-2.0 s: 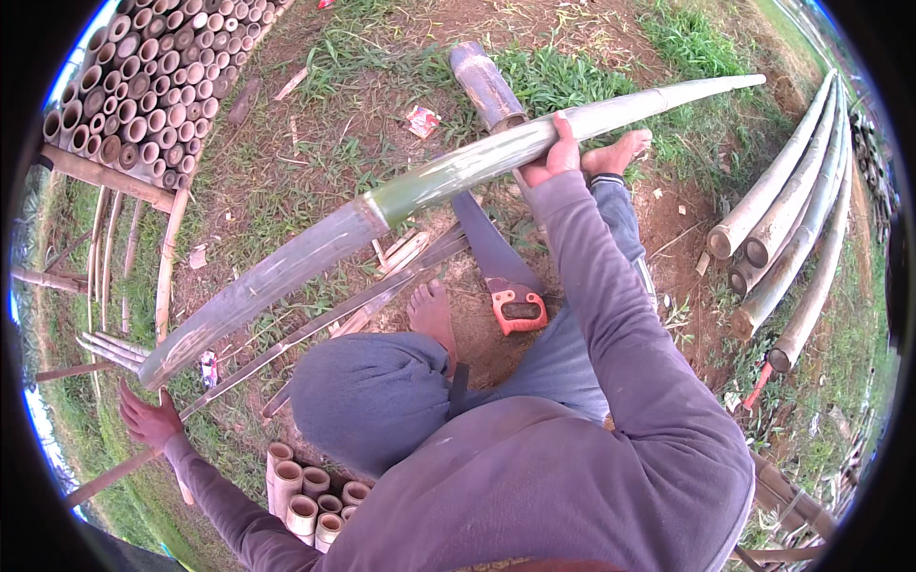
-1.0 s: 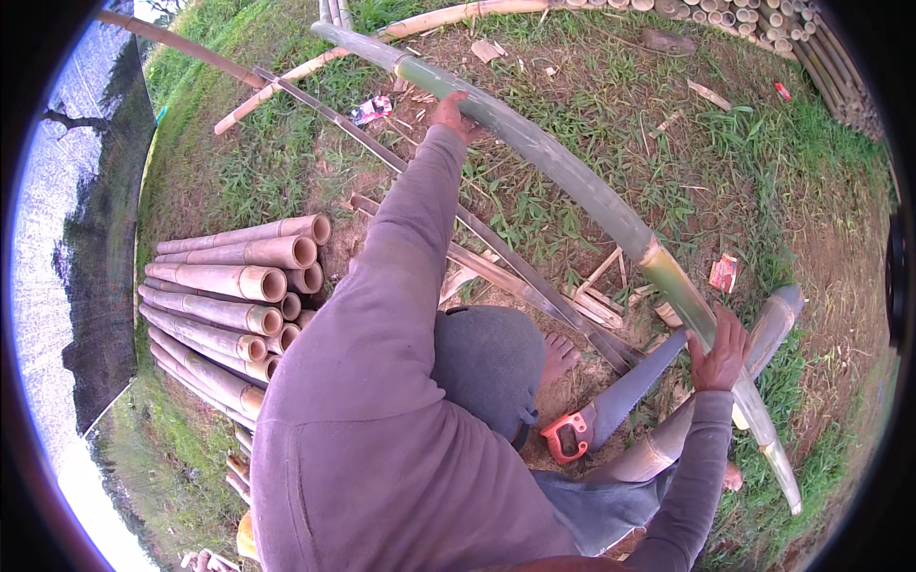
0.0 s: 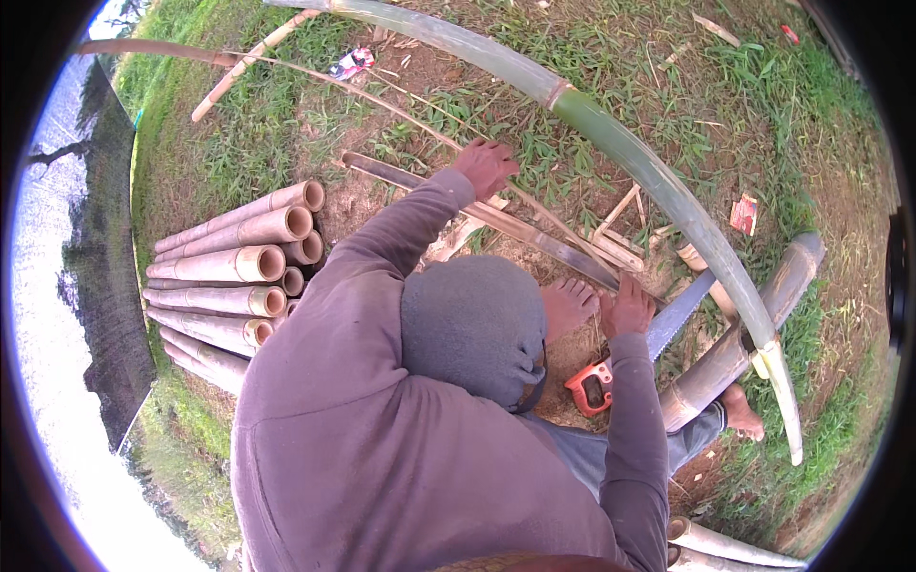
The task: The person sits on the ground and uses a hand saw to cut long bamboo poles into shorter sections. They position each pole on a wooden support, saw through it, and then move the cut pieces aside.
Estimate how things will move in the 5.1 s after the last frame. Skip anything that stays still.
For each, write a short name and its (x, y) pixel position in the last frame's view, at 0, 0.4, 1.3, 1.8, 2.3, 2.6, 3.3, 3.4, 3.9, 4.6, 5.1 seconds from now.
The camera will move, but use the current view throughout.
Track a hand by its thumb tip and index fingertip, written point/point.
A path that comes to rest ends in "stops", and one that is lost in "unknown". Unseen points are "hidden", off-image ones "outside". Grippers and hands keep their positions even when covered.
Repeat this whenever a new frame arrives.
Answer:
long green bamboo pole: (608, 136) (608, 136) (608, 136) (608, 136) (640, 177) (637, 175) (672, 184) (667, 185) (647, 163) stops
long thin bamboo measuring strip: (465, 152) (476, 123) (478, 107) (524, 129) (615, 131) (593, 125) (620, 128) (612, 129) (599, 112) (586, 98) (579, 95)
hand saw with orange handle: (651, 340) (651, 340) (651, 340) (651, 340) (651, 340) (651, 340) (621, 336) (620, 337) (639, 421) (709, 418) (706, 416)
left hand: (500, 187)/(511, 174) (492, 150)/(506, 144) (478, 114)/(492, 106) (508, 126)/(526, 113) (534, 90)/(551, 79) (529, 88)/(547, 77) (524, 77)/(541, 70) (527, 77)/(542, 70) (531, 78)/(544, 72) (533, 67)/(536, 67) (534, 68)/(536, 69)
right hand: (603, 295)/(624, 271) (623, 306)/(638, 285) (662, 312)/(669, 287) (703, 325)/(711, 302) (733, 334)/(759, 328) (622, 368)/(633, 364) (546, 362)/(557, 367) (548, 353)/(554, 366) (585, 450)/(587, 438) (650, 439)/(663, 439) (660, 438)/(668, 435)

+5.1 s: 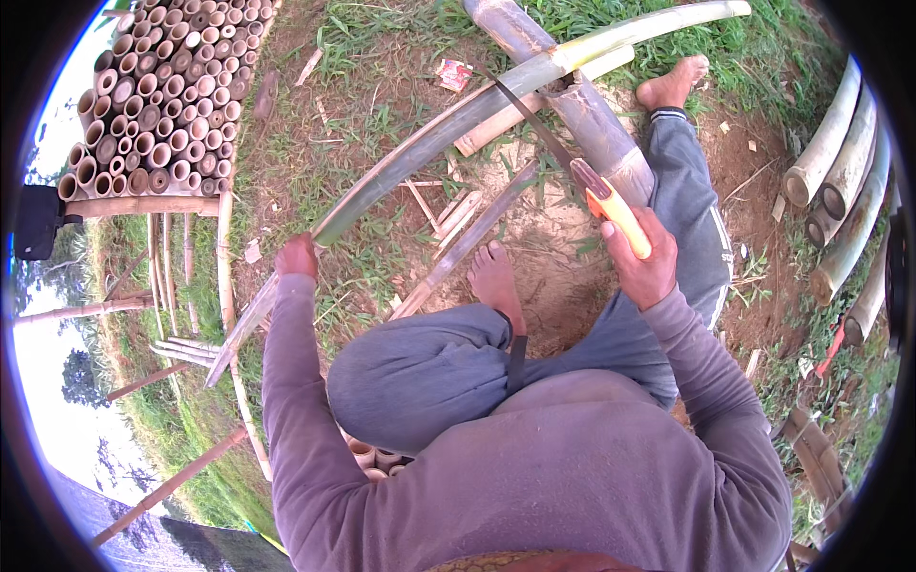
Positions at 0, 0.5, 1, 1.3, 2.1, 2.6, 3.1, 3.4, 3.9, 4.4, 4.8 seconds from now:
long green bamboo pole: (401, 166) (398, 166) (425, 166) (426, 155) (419, 158) (421, 156) (422, 153) (420, 160) (423, 157) (432, 148) (427, 151)
long thin bamboo measuring strip: (329, 217) (368, 289) (368, 274) stops
hand saw with orange handle: (572, 164) (552, 144) (547, 144) (552, 134) (519, 101) (518, 93) (519, 87) (585, 183) (580, 169) (523, 100) (545, 138)
left hand: (305, 244)/(307, 241) (370, 289)/(362, 268) (386, 212)/(372, 186) (395, 200)/(380, 178) (394, 200)/(377, 178) (395, 198)/(380, 176) (396, 199)/(382, 175) (397, 204)/(381, 177) (395, 202)/(381, 175) (411, 181)/(394, 157) (408, 184)/(396, 162)
right hand: (602, 221)/(609, 207) (586, 199)/(598, 177) (598, 210)/(607, 173) (599, 187)/(604, 155) (579, 145)/(582, 121) (571, 125)/(575, 101) (572, 126)/(576, 104) (634, 235)/(643, 202) (631, 227)/(635, 202) (571, 147)/(586, 127) (605, 187)/(612, 174)

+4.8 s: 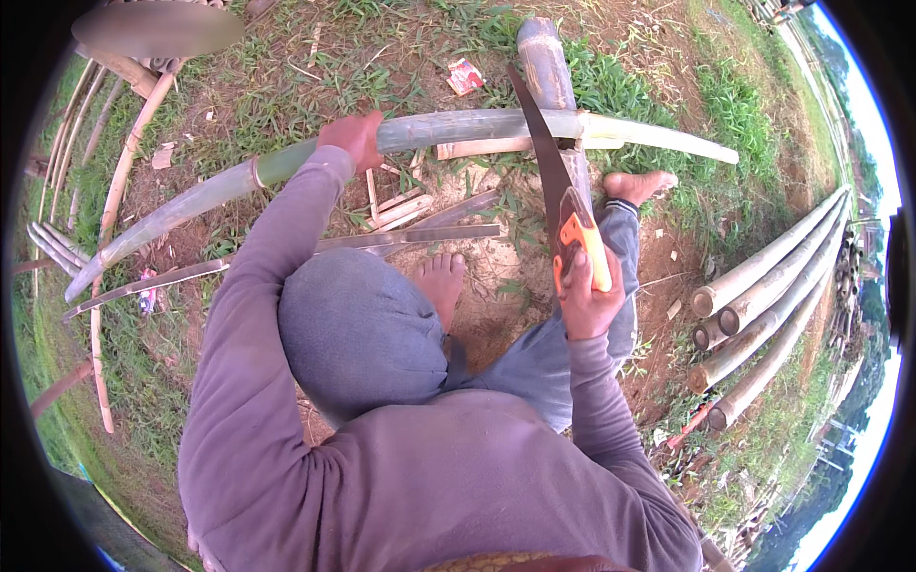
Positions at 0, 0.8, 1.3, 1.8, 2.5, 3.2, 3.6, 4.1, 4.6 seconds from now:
hand saw with orange handle: (557, 193) (556, 203) (563, 239) (563, 244) (545, 145) (542, 146) (541, 147) (545, 149) (575, 240)
right hand: (582, 255)/(588, 246) (576, 265)/(575, 265) (578, 303)/(577, 304) (581, 315)/(581, 314) (566, 209)/(567, 214) (559, 203)/(562, 204) (565, 211)/(565, 218) (559, 201)/(561, 204) (603, 298)/(610, 274)

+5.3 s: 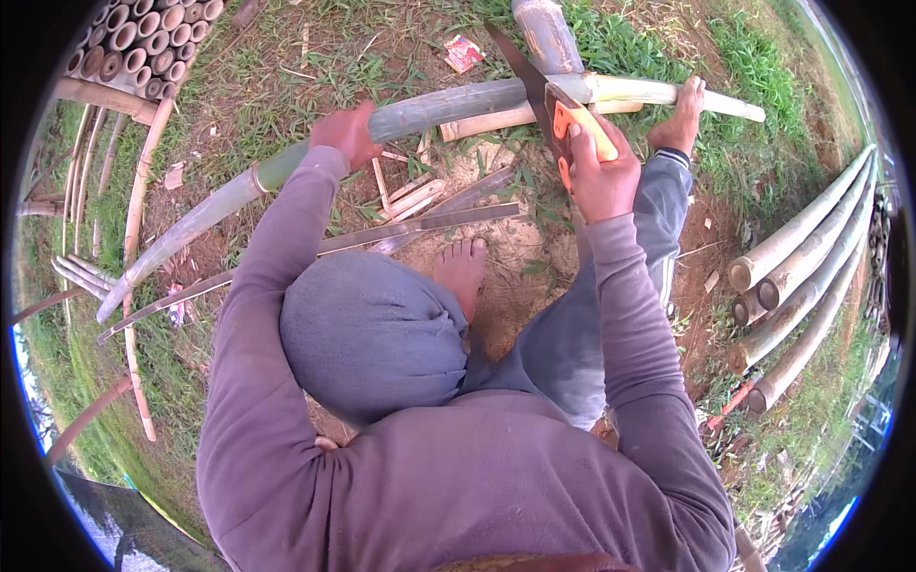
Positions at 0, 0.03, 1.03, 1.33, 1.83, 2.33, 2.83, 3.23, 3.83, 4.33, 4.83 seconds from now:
hand saw with orange handle: (547, 103) (546, 104) (543, 99) (570, 194) (572, 209) (572, 213) (567, 196) (565, 162) (547, 109) (547, 113) (555, 128)
left hand: (373, 149)/(364, 122) (375, 148)/(365, 121) (372, 137)/(364, 108) (367, 145)/(360, 115) (367, 145)/(359, 117) (367, 145)/(361, 114) (367, 143)/(361, 108) (384, 139)/(375, 106) (388, 134)/(379, 105) (386, 135)/(376, 101) (396, 151)/(377, 110)
right hand: (582, 157)/(589, 141) (572, 128)/(579, 115) (565, 127)/(579, 109) (590, 256)/(605, 230) (593, 273)/(606, 247) (588, 273)/(603, 249) (585, 264)/(601, 239) (585, 214)/(607, 186) (565, 146)/(583, 129) (562, 152)/(581, 133) (574, 180)/(588, 157)

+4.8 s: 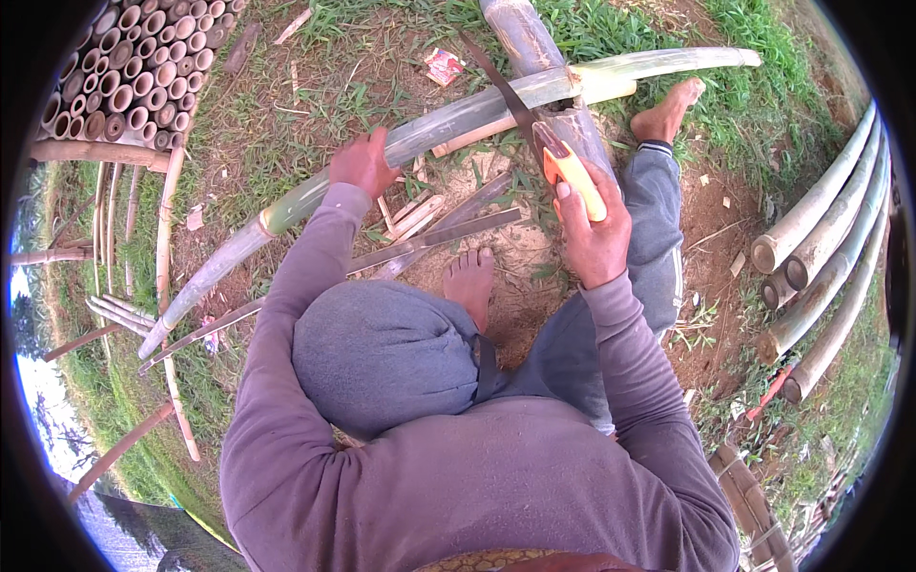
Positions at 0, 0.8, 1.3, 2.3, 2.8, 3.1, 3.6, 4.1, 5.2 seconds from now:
hand saw with orange handle: (537, 134) (555, 158) (555, 145) (532, 152) (532, 157) (515, 136) (548, 186) (560, 207) (509, 102)
left hand: (399, 175)/(376, 138) (408, 171)/(393, 137) (406, 168)/(396, 137) (399, 161)/(397, 141) (407, 168)/(398, 143) (398, 172)/(392, 141) (399, 174)/(393, 140) (402, 179)/(396, 139) (400, 176)/(401, 147)
right hand: (562, 187)/(578, 159) (597, 222)/(605, 194) (609, 207)/(618, 176) (590, 197)/(598, 170) (580, 220)/(590, 187) (561, 189)/(574, 160) (586, 246)/(598, 214) (595, 278)/(607, 243) (534, 160)/(550, 126)

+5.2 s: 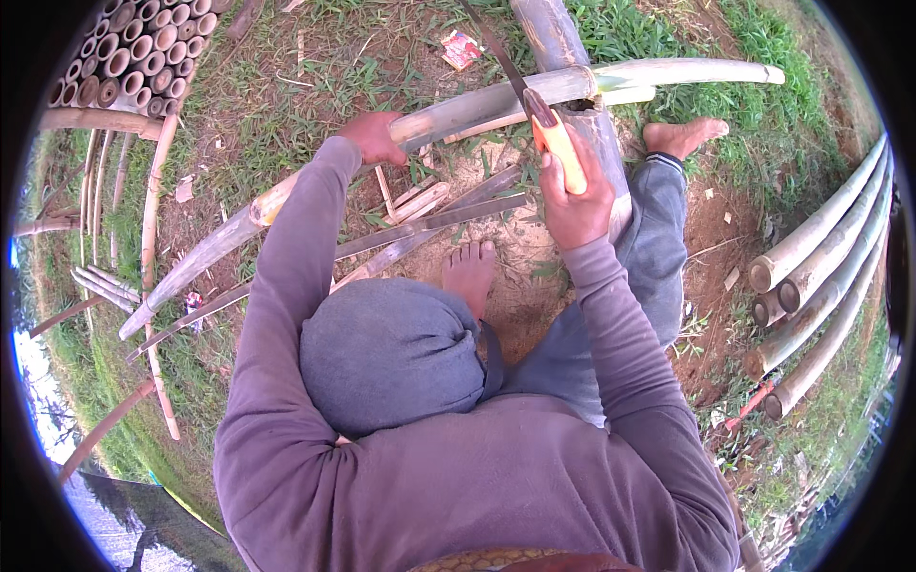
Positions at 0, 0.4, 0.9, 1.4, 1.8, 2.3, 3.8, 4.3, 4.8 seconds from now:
long green bamboo pole: (412, 130) (407, 131) (403, 132) (304, 184) (281, 268) (272, 294) (356, 525) (356, 544) hidden
hand saw with orange handle: (530, 97) (530, 116) (532, 125) (529, 140) (505, 164) stops
left hand: (400, 161)/(402, 130) (395, 161)/(396, 131) (388, 165)/(393, 136) (387, 174)/(389, 136) (415, 272)/(413, 215) (219, 298)/(231, 278) (340, 516)/(350, 537) (309, 525)/(315, 538) (338, 235)/(326, 190)
right hand: (549, 159)/(569, 127) (547, 185)/(569, 151) (559, 194)/(576, 160) (547, 194)/(562, 166) (544, 177)/(536, 174) (605, 185)/(581, 177) (380, 525)/(337, 531) (302, 410)/(267, 378) (524, 279)/(532, 264)

